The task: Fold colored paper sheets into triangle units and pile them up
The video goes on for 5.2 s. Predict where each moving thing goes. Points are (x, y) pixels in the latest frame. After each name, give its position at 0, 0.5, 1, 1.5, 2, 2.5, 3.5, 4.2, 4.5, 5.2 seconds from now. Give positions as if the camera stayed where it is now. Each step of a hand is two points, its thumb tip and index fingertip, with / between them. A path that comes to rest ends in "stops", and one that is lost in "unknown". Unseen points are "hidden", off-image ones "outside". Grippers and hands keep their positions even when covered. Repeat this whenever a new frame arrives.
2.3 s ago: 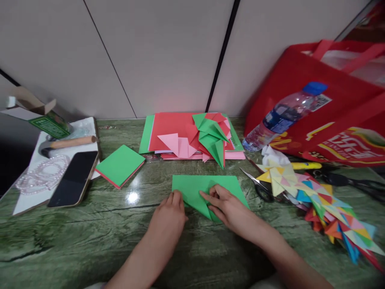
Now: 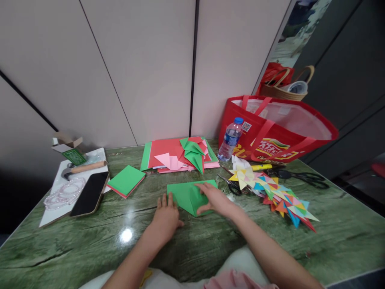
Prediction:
green paper sheet folded into a triangle unit: (191, 197) (196, 197) (196, 197) (196, 199) (192, 196) (191, 192) (187, 191) stops
left hand: (179, 224)/(176, 204) (186, 221)/(191, 200) (185, 220)/(189, 201) (185, 220)/(187, 201) (181, 213)/(185, 196) (182, 208)/(187, 194) (177, 203)/(185, 195) (182, 200)/(187, 196) (183, 200)/(189, 198) (189, 200)/(186, 198)
right hand: (198, 211)/(195, 185) (213, 196)/(212, 186) (212, 199)/(212, 188) (211, 203)/(212, 190) (202, 188)/(204, 188) (202, 185)/(206, 187) (198, 197)/(194, 192) stops

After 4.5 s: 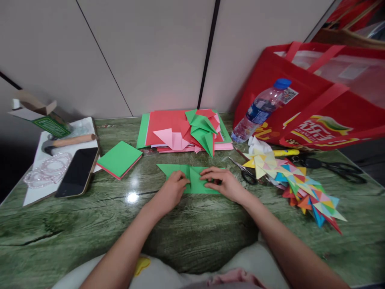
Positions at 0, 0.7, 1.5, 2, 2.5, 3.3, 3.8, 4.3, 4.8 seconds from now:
left hand: (184, 187)/(192, 185) (192, 186)/(188, 184) (192, 188)/(188, 184) (192, 186)/(193, 177) stops
right hand: (204, 184)/(200, 181) (203, 185)/(199, 181) (205, 185)/(201, 181) (211, 188)/(209, 187) (212, 188)/(208, 187) (214, 188)/(208, 186) (215, 187)/(208, 186) (215, 187)/(208, 186) (211, 187)/(207, 186)

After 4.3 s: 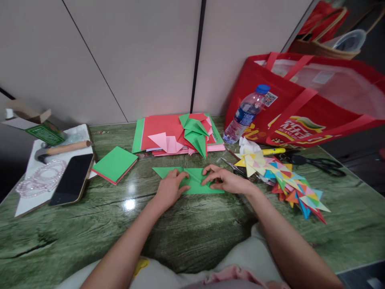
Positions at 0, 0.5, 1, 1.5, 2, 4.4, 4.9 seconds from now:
green paper sheet folded into a triangle unit: (191, 178) (192, 178) (191, 178) (185, 178) (185, 180) (194, 121) (220, 131)
right hand: (209, 187)/(202, 187) (205, 187)/(202, 187) (207, 187)/(204, 187) (201, 190)/(192, 184) (198, 186)/(186, 172) (204, 139)/(208, 134) (199, 159)/(195, 147)

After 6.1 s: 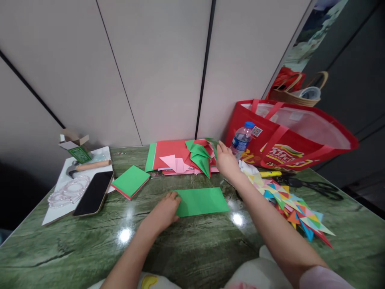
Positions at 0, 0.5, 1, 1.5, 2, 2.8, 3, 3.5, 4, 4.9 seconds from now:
green paper sheet folded into a triangle unit: (214, 147) (200, 150) stops
green rectangular paper sheet: (201, 201) (192, 203) (198, 196) (196, 197) (193, 200) stops
left hand: (176, 220)/(181, 205) (175, 213)/(179, 214) (177, 205)/(182, 210) (184, 209)/(187, 211) (187, 224)/(191, 209) (187, 229)/(192, 209) (186, 229)/(190, 209) unknown
right hand: (220, 159)/(215, 147) (205, 205)/(196, 194) (191, 211)/(192, 212) (195, 211)/(196, 213) (195, 210)/(196, 203) (193, 207)/(193, 206) stops

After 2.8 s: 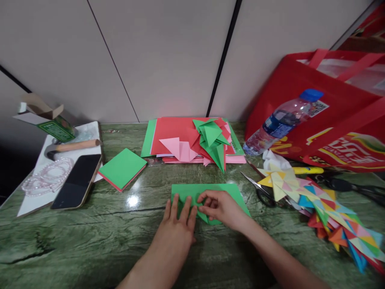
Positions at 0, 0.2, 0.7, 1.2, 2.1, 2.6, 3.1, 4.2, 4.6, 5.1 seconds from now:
right hand: (198, 209)/(198, 206) (198, 210)/(197, 205) (199, 206)/(197, 204) (199, 206)/(196, 203) (198, 206)/(196, 203) (202, 210)/(194, 199) (204, 209)/(195, 196) stops

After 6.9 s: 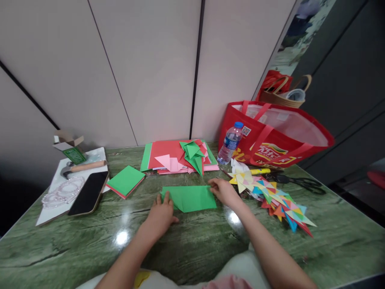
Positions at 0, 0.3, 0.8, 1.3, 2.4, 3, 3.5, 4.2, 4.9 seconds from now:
left hand: (173, 221)/(171, 203) (175, 210)/(176, 196) (178, 215)/(180, 200) (179, 217)/(180, 200) (175, 211)/(186, 200) (187, 205)/(187, 202) (189, 206)/(186, 203) stops
right hand: (212, 190)/(207, 185) (215, 189)/(209, 185) (212, 188)/(209, 183) (204, 191)/(204, 186) (197, 210)/(193, 203) (198, 204)/(190, 195) stops

